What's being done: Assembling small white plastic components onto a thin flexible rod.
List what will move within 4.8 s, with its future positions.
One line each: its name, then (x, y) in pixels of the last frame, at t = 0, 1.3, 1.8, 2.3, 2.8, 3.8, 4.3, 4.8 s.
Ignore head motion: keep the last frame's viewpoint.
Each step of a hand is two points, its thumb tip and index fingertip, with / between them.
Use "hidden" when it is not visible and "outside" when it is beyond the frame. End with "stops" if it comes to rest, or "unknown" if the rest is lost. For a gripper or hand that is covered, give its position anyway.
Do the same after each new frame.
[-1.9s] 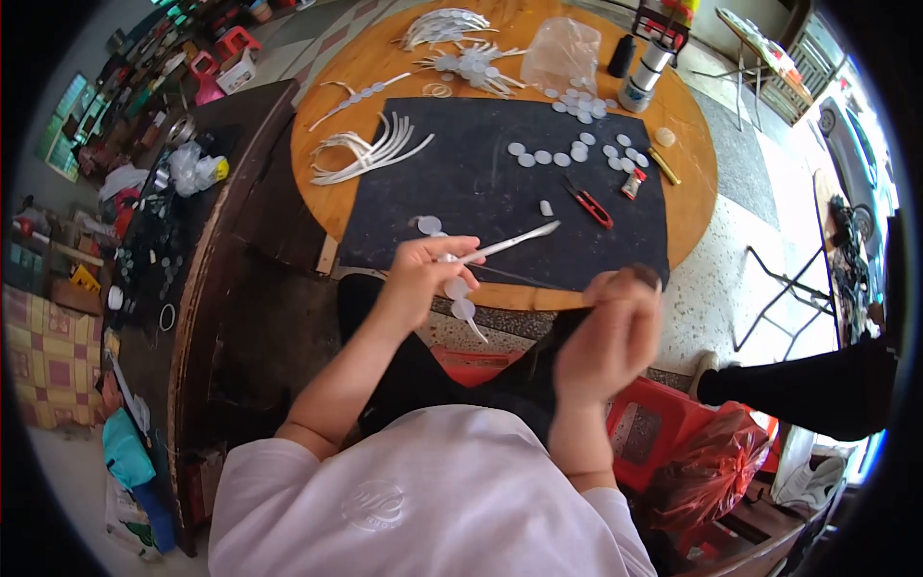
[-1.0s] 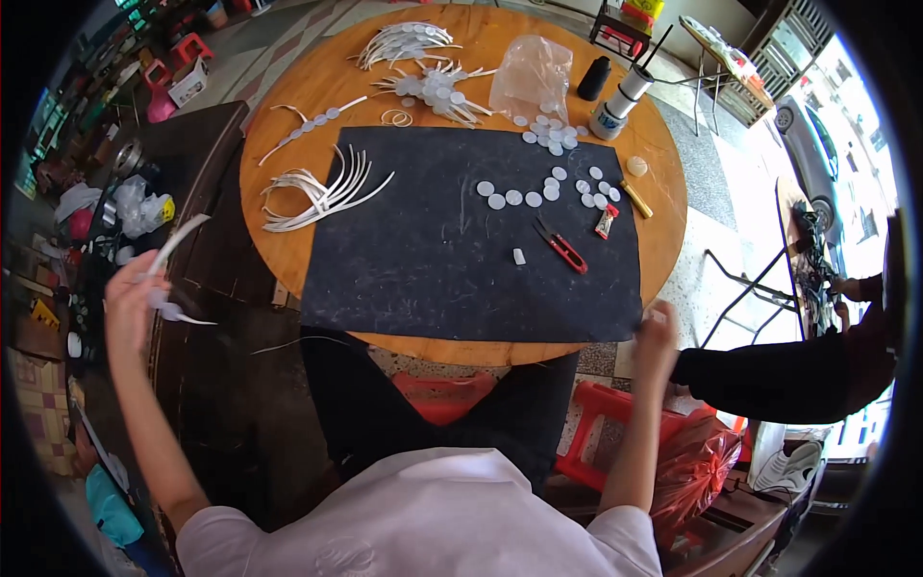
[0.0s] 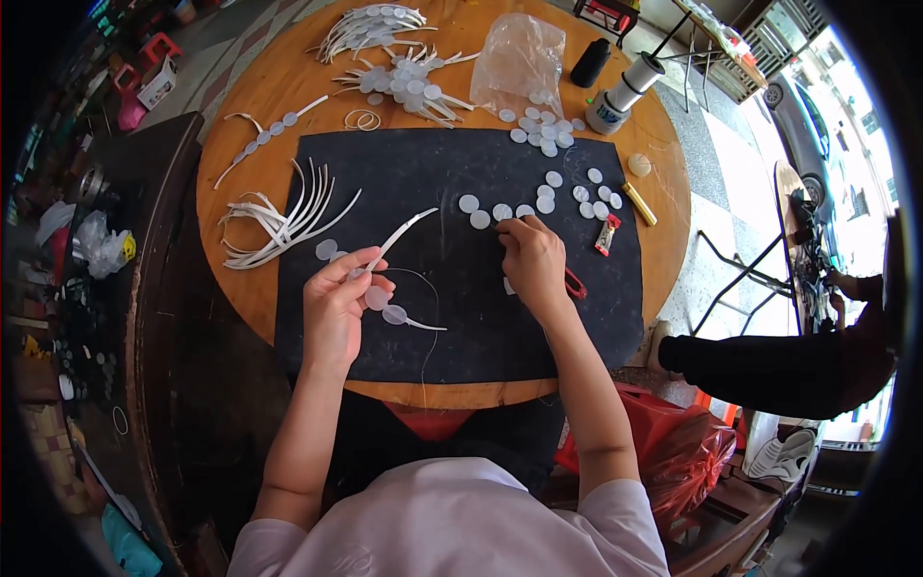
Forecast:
white strap with translucent discs: (366, 270) (434, 397) (465, 425) (471, 434) (478, 443) hidden hidden (458, 440)
translucent white plastic disc: (480, 219) (478, 458) (428, 495) (421, 511) (426, 513) (413, 522) (423, 509) (420, 505)
needle with thin white thread: (433, 335) (503, 398) hidden hidden hidden hidden hidden hidden
left hand: (367, 274)/(376, 251) (360, 398)/(436, 354) (377, 440)/(469, 383) unknown
right hand: (510, 237)/(504, 229) (478, 461)/(471, 447) (454, 473)/(443, 483) (456, 485)/(437, 499) (451, 488)/(442, 499) (435, 497)/(424, 507) (436, 489)/(433, 492) (438, 483)/(429, 487)

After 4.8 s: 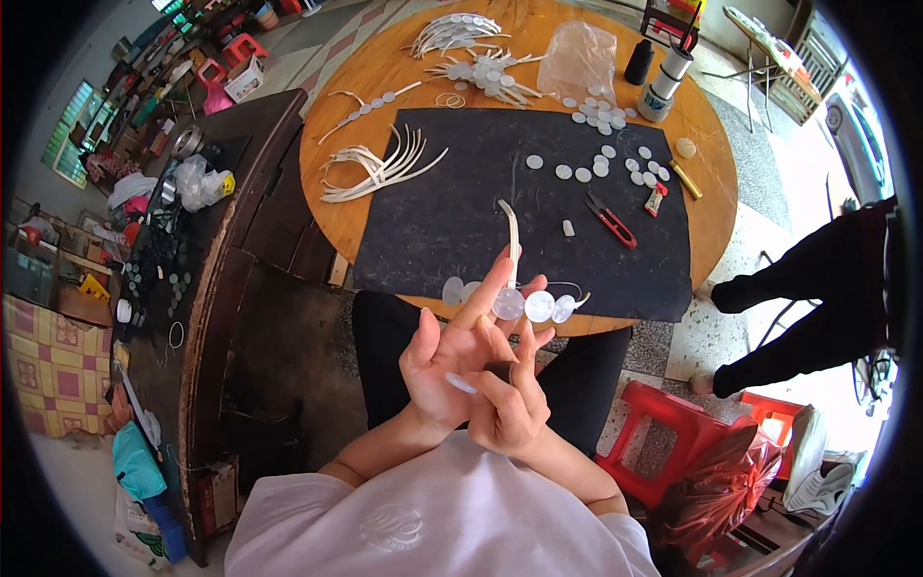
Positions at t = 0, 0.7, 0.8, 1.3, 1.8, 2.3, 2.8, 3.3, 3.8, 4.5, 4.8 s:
white strap with translucent discs: (509, 301) (513, 314) (513, 316) (521, 324) (465, 309) (491, 324) (543, 300) (537, 287) (471, 316) (269, 234) (199, 208)
translucent white plastic disc: (461, 382) (460, 395) (459, 394) (469, 395) (530, 345) (533, 347) (571, 344) hidden hidden hidden hidden
needle with thin white thread: hidden hidden hidden hidden (505, 425) hidden hidden hidden hidden hidden (629, 382)
right hand: (483, 375)/(474, 367) (501, 394)/(476, 378) (499, 394)/(476, 379) (502, 389)/(483, 381) (522, 366)/(526, 351) (534, 367)/(533, 352) (565, 350)/(562, 343) (569, 344)/(562, 347) (541, 314)/(538, 324) (793, 335)/(789, 341) (812, 460)/(815, 459)

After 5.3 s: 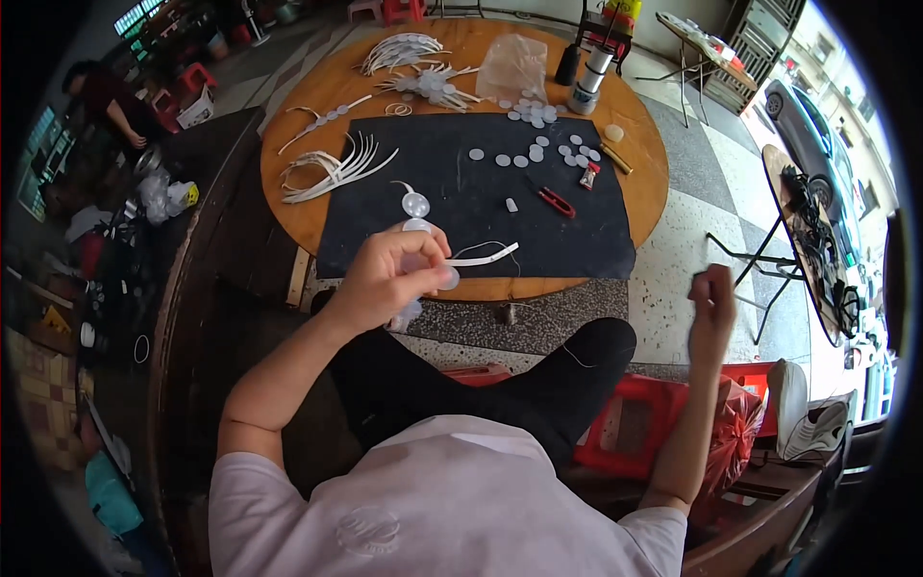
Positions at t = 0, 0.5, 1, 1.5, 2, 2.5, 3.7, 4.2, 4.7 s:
white strap with translucent discs: (433, 263) (440, 271) (464, 305) (460, 287) (451, 293) (433, 291) (494, 300) (492, 324) (496, 327)
translucent white plastic disc: (447, 277) (464, 311) (512, 289) (486, 289) (468, 293) (448, 296) (498, 292) (511, 312) (506, 329)
needle with thin white thread: (555, 339) (551, 355) (544, 379) (532, 391) (514, 390) (518, 411) (526, 397) (536, 395) (536, 402)
left hand: (442, 276)/(431, 279) (460, 313)/(457, 309) (476, 319)/(482, 275) (470, 301)/(468, 274) (470, 312)/(475, 303) (442, 294)/(436, 278) (491, 315)/(475, 279) (480, 323)/(473, 292) (488, 322)/(485, 310)
right hand: (705, 287)/(705, 286) (490, 310)/(483, 301) (552, 290)/(541, 278) (541, 321)/(532, 316) (520, 301)/(519, 299) (521, 299)/(522, 301) (505, 270)/(509, 270) (528, 294)/(529, 293) (512, 319)/(521, 318)

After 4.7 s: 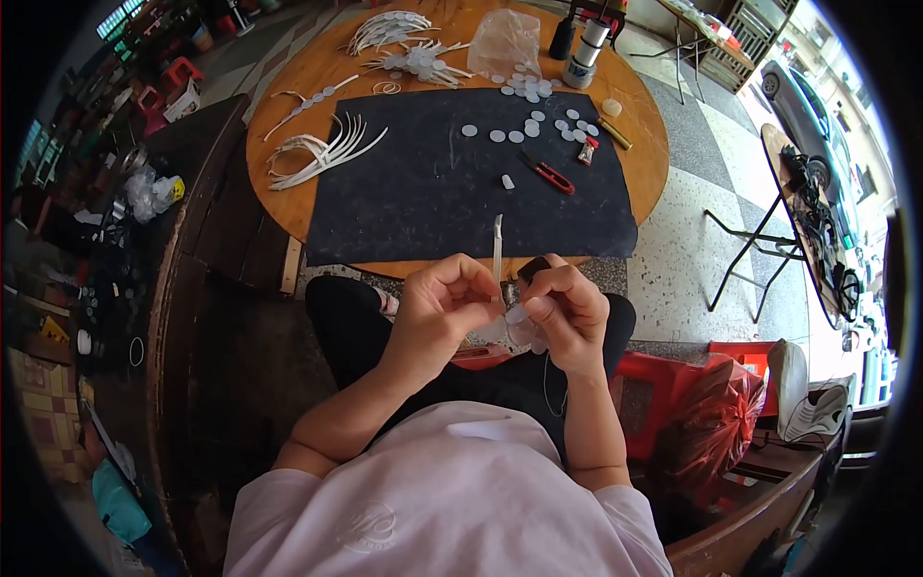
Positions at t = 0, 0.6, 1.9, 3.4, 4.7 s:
white strap with translucent discs: (505, 312) (492, 303) (476, 317) (431, 262) (460, 282)
translucent white plastic disc: (516, 313) (499, 294) (477, 310) hidden hidden
needle with thin white thread: (548, 389) (519, 381) (499, 253) (535, 233) (493, 270)
left hand: (496, 306)/(493, 294) (486, 289)/(498, 274) (476, 304)/(476, 299) (420, 260)/(438, 239) (446, 290)/(472, 256)
right hand: (522, 303)/(531, 301) (511, 279)/(511, 277) (524, 232)/(509, 227) (653, 200)/(650, 204) (489, 327)/(484, 318)

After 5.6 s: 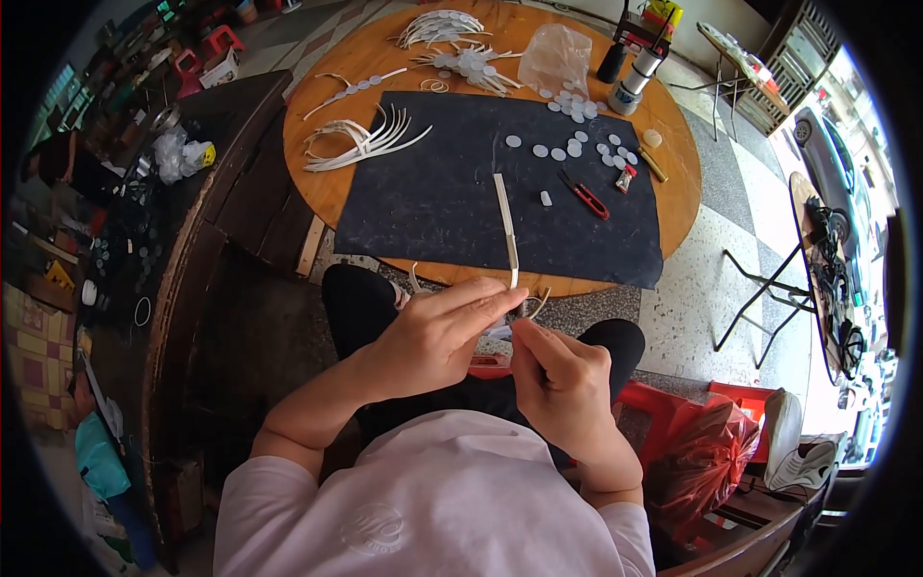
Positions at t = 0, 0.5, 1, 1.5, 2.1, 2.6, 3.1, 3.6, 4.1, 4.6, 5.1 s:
white strap with translucent discs: (519, 299) (529, 301) (525, 318) (520, 302) (516, 334) (515, 345) (510, 336) (519, 345) (472, 253) (352, 198) (308, 195)
needle with thin white thread: hidden hidden (523, 411) (514, 411) hidden hidden hidden hidden (598, 234) (537, 248) (505, 255)
right hand: (519, 347)/(519, 330) (518, 332)/(518, 335) (536, 323)/(525, 324) (562, 324)/(556, 313) (591, 379)/(582, 365) (582, 393)/(574, 381) (572, 382)/(566, 375) (590, 344)/(580, 341) (681, 283)/(676, 264) (729, 373)/(729, 364) (727, 351)/(725, 342)

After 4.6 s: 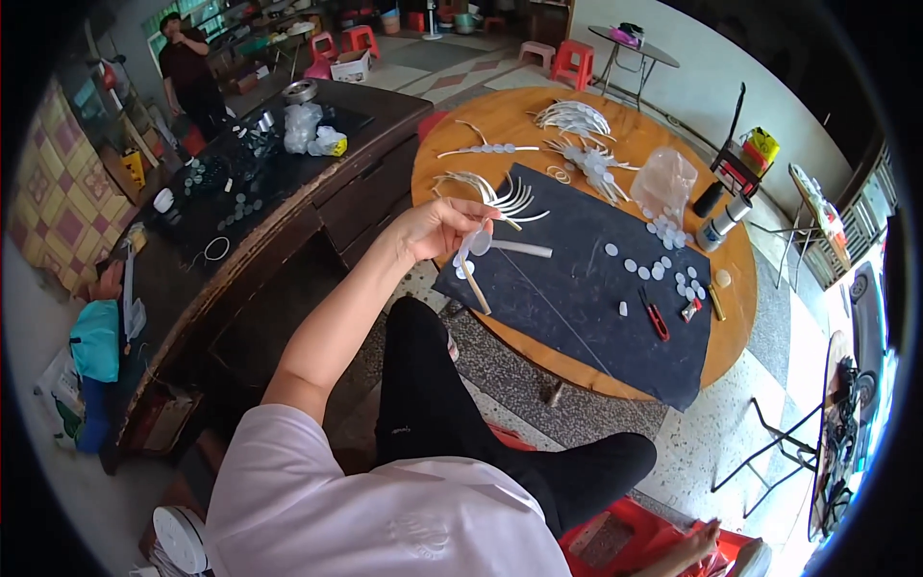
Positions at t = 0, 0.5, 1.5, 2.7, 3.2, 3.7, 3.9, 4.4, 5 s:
white strap with translucent discs: (473, 248) (432, 228) (472, 284) (509, 377) (535, 387) (539, 402) (539, 404) (545, 403) (552, 419)
needle with thin white thread: (591, 346) (556, 344) (584, 447) (617, 450) (612, 460) (608, 468) (609, 468) (619, 468) (631, 470)
left hand: (477, 225)/(498, 214) (432, 205)/(448, 194) (469, 278)/(488, 263) (504, 375)/(521, 342) (523, 394)/(558, 376) (530, 409)/(563, 392) (527, 410)/(562, 395) (536, 408)/(569, 389) (535, 416)/(576, 413)
right hand: (718, 508)/(720, 500) (724, 486)/(724, 478) (750, 448)/(754, 438) (538, 414)/(542, 376) (555, 408)/(547, 390) (531, 416)/(538, 402) (529, 414)/(540, 403) (547, 412)/(553, 396) (569, 415)/(552, 397)

